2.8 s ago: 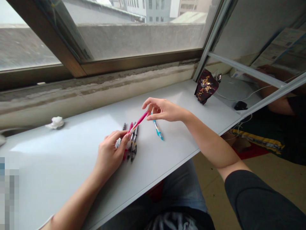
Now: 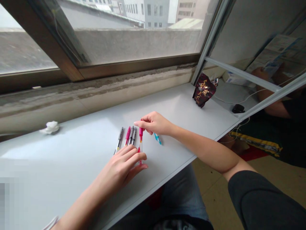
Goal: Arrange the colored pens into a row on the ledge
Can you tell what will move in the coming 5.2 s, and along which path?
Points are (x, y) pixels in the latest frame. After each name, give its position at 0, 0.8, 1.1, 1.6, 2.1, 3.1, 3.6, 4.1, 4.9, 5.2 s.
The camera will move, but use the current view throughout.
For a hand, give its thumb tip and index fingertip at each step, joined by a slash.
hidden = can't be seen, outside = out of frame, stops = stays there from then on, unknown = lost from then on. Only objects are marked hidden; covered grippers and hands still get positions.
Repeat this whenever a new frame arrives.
pink pen: (141, 144) (141, 147) (139, 145) (139, 143) (140, 143) (147, 134) (151, 135) stops
black pen with gray grip: (133, 139) (133, 139) (133, 139) (133, 139) (133, 139) (133, 139) (133, 139) (128, 144) (134, 141) (137, 144)
left hand: (145, 163)/(145, 161) (148, 167)/(146, 164) (146, 167)/(144, 165) (145, 165)/(144, 163) (146, 166)/(145, 162) (136, 149)/(137, 146) (134, 147)/(130, 144) (128, 151)/(124, 158) (134, 149)/(135, 142) (134, 152)/(139, 152)
right hand: (131, 125)/(144, 132) (134, 127)/(146, 134) (134, 125)/(144, 135) (131, 128)/(142, 135) (132, 128)/(143, 135) (138, 125)/(141, 118) (148, 131)/(146, 133) (138, 140)/(145, 141) (128, 126)/(150, 131) (135, 143)/(152, 136)

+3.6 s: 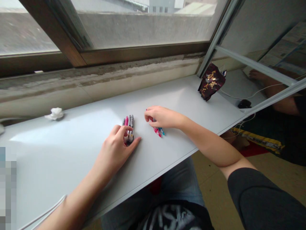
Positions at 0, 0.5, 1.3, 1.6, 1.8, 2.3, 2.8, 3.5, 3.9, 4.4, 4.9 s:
black pen with gray grip: (132, 128) (133, 132) (141, 128) (145, 130) (138, 126) (133, 125) (132, 124) (134, 120) (132, 123) (134, 123) (131, 125)
left hand: (137, 137)/(133, 133) (132, 140)/(127, 147) (138, 138)/(139, 131) (138, 141)/(142, 141) (134, 138)/(137, 136) (127, 133)/(128, 130) (127, 131)/(128, 130) (127, 130)/(128, 131) (128, 130)/(128, 130) (127, 130)/(128, 131) (129, 130)/(130, 131)
right hand: (152, 122)/(150, 124) (141, 130)/(148, 131) (133, 115)/(155, 121) (140, 131)/(156, 126) (141, 127)/(146, 122) (141, 118)/(144, 116) (140, 115)/(143, 112) (147, 98)/(148, 97) (142, 110)/(142, 108) (143, 116)/(144, 110) (140, 116)/(152, 121)

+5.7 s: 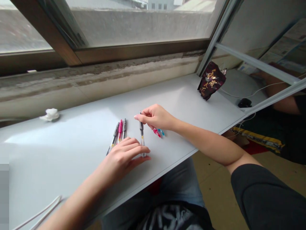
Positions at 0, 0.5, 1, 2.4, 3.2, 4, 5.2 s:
black pen with gray grip: (142, 135) (142, 133) (142, 133) (142, 131) (142, 130) (150, 124) (153, 128)
black pen with gray grip: (124, 132) (124, 132) (124, 132) (124, 132) (124, 132) (124, 132) (137, 136)
left hand: (150, 156)/(149, 155) (146, 154)/(147, 154) (146, 152)/(148, 151) (144, 151)/(152, 145) (143, 150)/(150, 149) (131, 137)/(130, 134) (132, 142)/(133, 140)
right hand: (131, 118)/(148, 123) (136, 115)/(149, 123) (134, 114)/(148, 122) (132, 118)/(146, 120) (134, 118)/(146, 121) (141, 113)/(149, 115) (127, 141)/(142, 142)

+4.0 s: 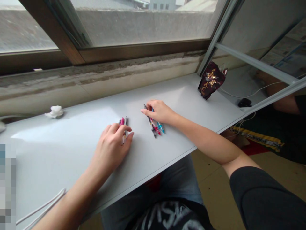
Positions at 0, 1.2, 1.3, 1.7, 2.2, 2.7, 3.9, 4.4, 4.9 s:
black pen with gray grip: (126, 130) (138, 131) (138, 130) (139, 133) (127, 124) (129, 123) (130, 125) (129, 127) (129, 127)
left hand: (132, 133)/(132, 131) (133, 137)/(134, 136) (134, 137)/(134, 135) (133, 136)/(137, 145) (123, 127)/(128, 133) (127, 130)/(126, 130) (128, 130)/(129, 127) (128, 131)/(131, 128) (129, 131)/(131, 124)
right hand: (142, 111)/(150, 113) (129, 135)/(142, 138) (128, 128)/(150, 131) (136, 139)/(150, 133) (136, 116)/(139, 117) (140, 117)/(140, 113) (143, 98)/(153, 116) (140, 115)/(150, 118) (135, 115)/(154, 122)

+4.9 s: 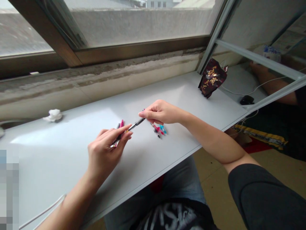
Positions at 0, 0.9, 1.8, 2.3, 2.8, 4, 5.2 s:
black pen with gray grip: (129, 130) (144, 133) (143, 133) (143, 132) (143, 134) (145, 124) (152, 126)
pink pen: (121, 126) (121, 126) (121, 126) (121, 126) (121, 126) (121, 133) (138, 137)
left hand: (129, 134)/(131, 126) (147, 153)/(152, 152) (148, 152)/(150, 151) (148, 151)/(149, 152) (149, 152)/(149, 151) (123, 137)/(120, 138) (143, 143)/(143, 146)
right hand: (135, 117)/(155, 123) (132, 122)/(149, 123) (134, 125)/(147, 126) (133, 126)/(147, 128) (137, 132)/(150, 132) (143, 130)/(144, 127) (129, 129)/(140, 136)

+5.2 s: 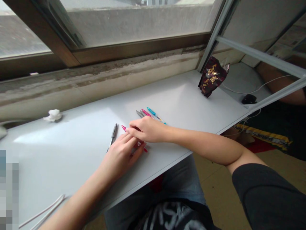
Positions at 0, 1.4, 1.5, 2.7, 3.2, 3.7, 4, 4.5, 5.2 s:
pink pen: (134, 139) (135, 133) (136, 135) (127, 128) (123, 125) (124, 127) (125, 125) (127, 125) (127, 127)
left hand: (140, 144)/(140, 147) (129, 136)/(132, 141) (130, 137)/(133, 145) (126, 134)/(127, 134) (124, 131)/(124, 130) (125, 131)/(127, 131) (124, 132)/(126, 131) (125, 133)/(127, 132) (127, 132)/(128, 132)
right hand: (126, 130)/(137, 136) (127, 124)/(149, 126) (128, 131)/(150, 130) (135, 119)/(140, 116) (136, 112)/(143, 117) (137, 112)/(141, 106) (138, 103)/(144, 97) (141, 96)/(145, 95) (136, 115)/(143, 113)

